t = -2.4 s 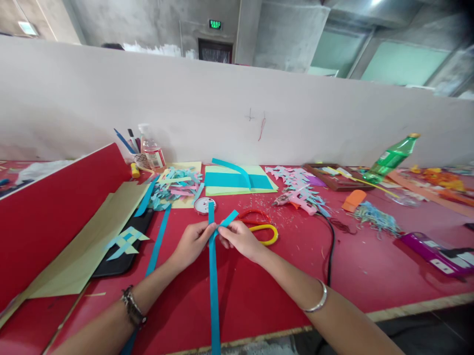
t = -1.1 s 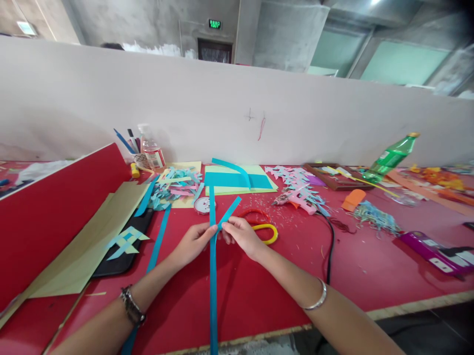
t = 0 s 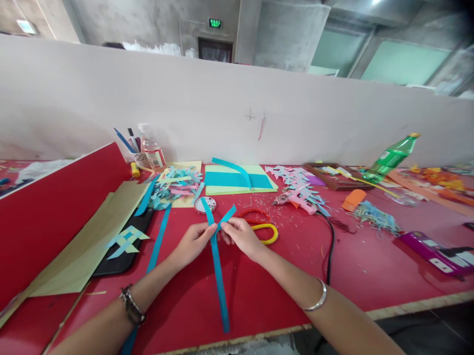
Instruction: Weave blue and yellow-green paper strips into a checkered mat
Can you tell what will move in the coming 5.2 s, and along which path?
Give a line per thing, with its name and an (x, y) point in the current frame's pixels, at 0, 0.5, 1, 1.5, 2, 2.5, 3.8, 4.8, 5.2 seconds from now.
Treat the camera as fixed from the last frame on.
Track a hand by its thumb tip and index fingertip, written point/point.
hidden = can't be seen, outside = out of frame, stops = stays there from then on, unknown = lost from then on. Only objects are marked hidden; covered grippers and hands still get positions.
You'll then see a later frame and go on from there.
blue paper strip: (210, 217) (207, 216) (205, 215) (207, 211) (209, 211) (209, 209) (216, 204) (209, 204) (202, 198)
blue paper strip: (227, 215) (228, 214) (224, 214) (229, 215) (230, 213) (229, 210) (233, 208) (223, 206) (225, 208)
left hand: (218, 225)/(219, 241) (217, 225)/(215, 241) (214, 221)/(212, 236) (214, 222)/(216, 240) (215, 224)/(215, 242) (215, 223)/(214, 242) (219, 228)/(219, 244) (215, 223)/(212, 246) (211, 218)/(211, 237)

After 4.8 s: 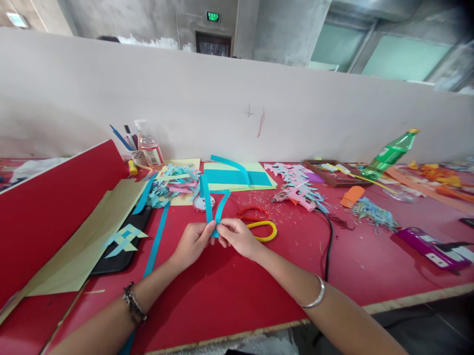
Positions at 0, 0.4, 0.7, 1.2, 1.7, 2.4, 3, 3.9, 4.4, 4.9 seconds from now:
blue paper strip: (208, 202) (201, 195) (214, 200) (218, 229) (213, 231) (143, 239) (136, 233) (159, 231) (166, 252) (166, 252)
blue paper strip: (222, 204) (224, 206) (222, 222) (222, 241) (222, 213) (189, 227) (180, 230) (165, 254) (167, 265) (167, 265)
left hand: (214, 221)/(211, 244) (209, 216)/(210, 235) (215, 219)/(211, 238) (212, 262)/(206, 271) (214, 295)/(222, 292) (193, 302)/(195, 289) (163, 292)/(147, 271) (153, 277)/(152, 260) unknown
right hand: (216, 225)/(222, 241) (217, 226)/(223, 239) (217, 235)/(218, 244) (228, 266)/(226, 268) (216, 245)/(211, 244) (190, 281)/(160, 270) (167, 263)/(140, 257) (175, 240)/(169, 238) (177, 241)/(178, 242) (177, 242)/(176, 243)

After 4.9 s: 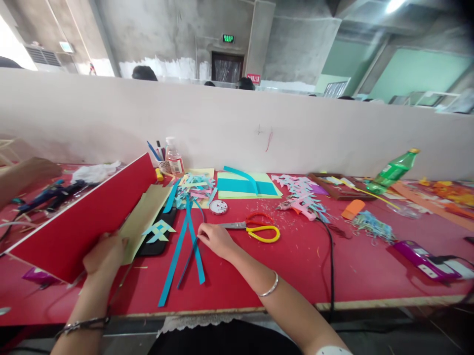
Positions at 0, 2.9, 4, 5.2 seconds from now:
right hand: (199, 236)/(199, 236) (219, 223)/(213, 210) (249, 265)/(253, 269) (245, 270)/(244, 265)

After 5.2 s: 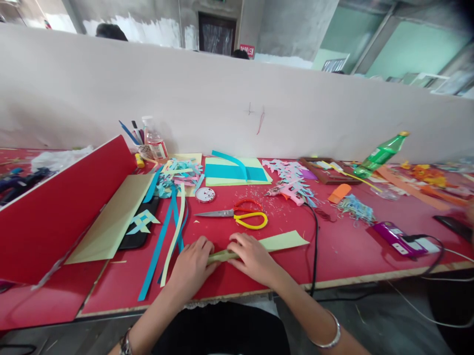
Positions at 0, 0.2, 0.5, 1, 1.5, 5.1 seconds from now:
wide yellow-green paper strip: (241, 251) (241, 248) (249, 244) (251, 244) (249, 243) (255, 259)
left hand: (213, 259)/(212, 256) (214, 254)/(213, 253) (213, 237)/(203, 248) (204, 225)/(204, 233) (203, 220)/(203, 231) (219, 265)/(218, 267)
right hand: (230, 258)/(230, 254) (229, 256)/(230, 252) (224, 244)/(224, 238) (216, 233)/(219, 237) (216, 233)/(222, 246) unknown

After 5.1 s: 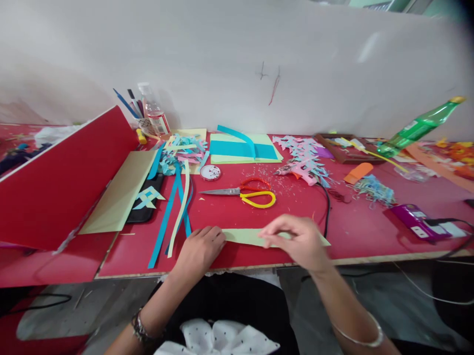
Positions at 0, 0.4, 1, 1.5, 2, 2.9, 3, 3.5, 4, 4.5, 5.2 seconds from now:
wide yellow-green paper strip: (259, 237) (255, 228) (253, 226) (253, 225) (252, 224) (257, 222) (257, 222) (257, 223) (251, 227) stops
left hand: (222, 240)/(221, 242) (223, 240)/(221, 242) (220, 234)/(214, 236) (217, 233)/(210, 240) (208, 234)/(210, 232) (245, 263)/(237, 235) (245, 264)/(237, 235) (227, 270)/(223, 236) (245, 271)/(238, 238) (253, 266)/(248, 233) (253, 266)/(250, 232)

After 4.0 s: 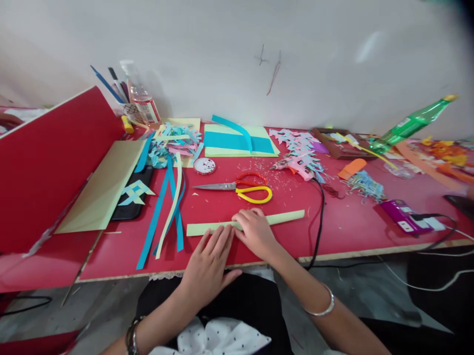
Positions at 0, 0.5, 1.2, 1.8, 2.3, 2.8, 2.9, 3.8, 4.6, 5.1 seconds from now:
wide yellow-green paper strip: (247, 223) (248, 224) (246, 224) (246, 225) (245, 224) (240, 220) (241, 219) (241, 221) (246, 218) (269, 231)
left hand: (241, 268)/(234, 234) (249, 263)/(244, 229) (250, 262)/(247, 228) (246, 261)/(242, 228) (218, 261)/(216, 231) (270, 266)/(260, 228) (263, 264)/(253, 227) (239, 263)/(233, 226) (224, 221)/(227, 213) (239, 224)/(226, 235)
right hand: (233, 225)/(235, 223) (261, 222)/(265, 223) (269, 217)/(273, 222) (290, 216)/(294, 222) (294, 213)/(298, 222) (291, 213)/(294, 220) (291, 212)/(294, 219) (282, 242)/(284, 218) (261, 222)/(255, 221) (247, 226)/(242, 224)

